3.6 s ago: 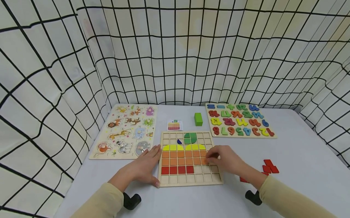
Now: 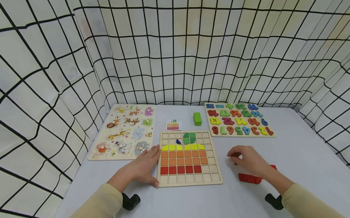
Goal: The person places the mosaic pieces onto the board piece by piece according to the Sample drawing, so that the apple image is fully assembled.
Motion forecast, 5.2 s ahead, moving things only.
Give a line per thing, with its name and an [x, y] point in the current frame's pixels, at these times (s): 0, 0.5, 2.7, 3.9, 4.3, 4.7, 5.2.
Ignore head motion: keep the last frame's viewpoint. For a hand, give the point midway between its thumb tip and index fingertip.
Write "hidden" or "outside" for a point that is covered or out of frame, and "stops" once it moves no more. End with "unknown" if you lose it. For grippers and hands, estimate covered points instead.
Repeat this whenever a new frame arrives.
red square mosaic tile: [273, 167] [272, 168] [206, 169] stops
red square mosaic tile: [266, 168] [266, 168] [266, 168] [265, 167] [249, 162] [208, 168] [196, 168]
right hand: [220, 158] [263, 164] [198, 166] [258, 166] [242, 162] [203, 165] [191, 165]

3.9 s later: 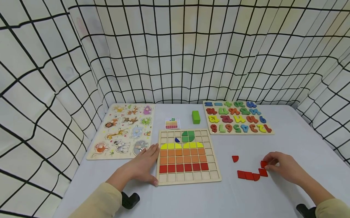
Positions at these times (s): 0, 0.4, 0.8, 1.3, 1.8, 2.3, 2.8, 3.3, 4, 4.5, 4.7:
red square mosaic tile: [264, 164] [247, 159] [207, 166] [195, 166] [241, 152] [242, 156] stops
red quarter-circle mosaic tile: [235, 159] [235, 159] [235, 159] [235, 159] [235, 159] [235, 159] [235, 159] [235, 158] [228, 155] [206, 154] [196, 156]
right hand: [256, 164] [240, 160] [201, 163] [190, 164] [234, 151] [234, 153] [227, 160] [225, 159] [218, 156] [198, 152] [188, 154]

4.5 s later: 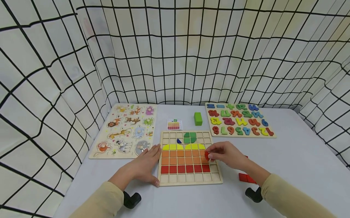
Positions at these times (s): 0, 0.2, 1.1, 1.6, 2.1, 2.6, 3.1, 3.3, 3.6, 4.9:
red square mosaic tile: [244, 158] [244, 158] [244, 158] [244, 158] [244, 158] [244, 158] [244, 158] [244, 158] [244, 158] [173, 176]
red quarter-circle mosaic tile: [208, 156] [198, 157] [165, 176] stops
right hand: [200, 154] [190, 155] [157, 175] [158, 177] [158, 179] [173, 166] [223, 150] [233, 155] [235, 158] [166, 174]

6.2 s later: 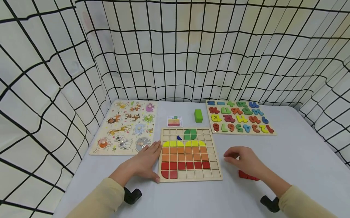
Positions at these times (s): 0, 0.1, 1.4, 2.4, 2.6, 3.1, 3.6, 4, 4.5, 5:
red square mosaic tile: hidden hidden [243, 160] [182, 174] stops
red square mosaic tile: [242, 174] [242, 174] [242, 174] [242, 174] [242, 174] [242, 174] [242, 174] [243, 173] [231, 169] [193, 173]
right hand: [216, 158] [232, 159] [234, 161] [176, 171] [175, 172] [183, 167] [226, 165] [233, 173] [222, 169] [185, 170]

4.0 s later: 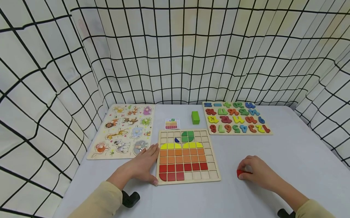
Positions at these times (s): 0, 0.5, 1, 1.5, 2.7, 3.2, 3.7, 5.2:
red square mosaic tile: [240, 173] [228, 169] [190, 174] stops
red square mosaic tile: [247, 176] [247, 176] [247, 176] [247, 176] [247, 174] [242, 173] [205, 171] [197, 175]
right hand: [230, 174] [219, 170] [183, 172] [181, 174] [238, 174] [232, 173] [198, 169] [239, 166]

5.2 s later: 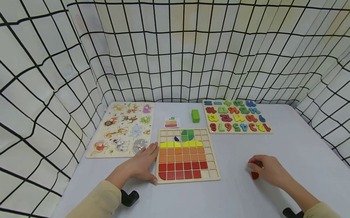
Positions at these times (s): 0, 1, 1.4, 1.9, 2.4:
red quarter-circle mosaic tile: [255, 176] [239, 173] [208, 173] [204, 173] [205, 173]
right hand: [239, 165] [231, 170] [201, 169] stops

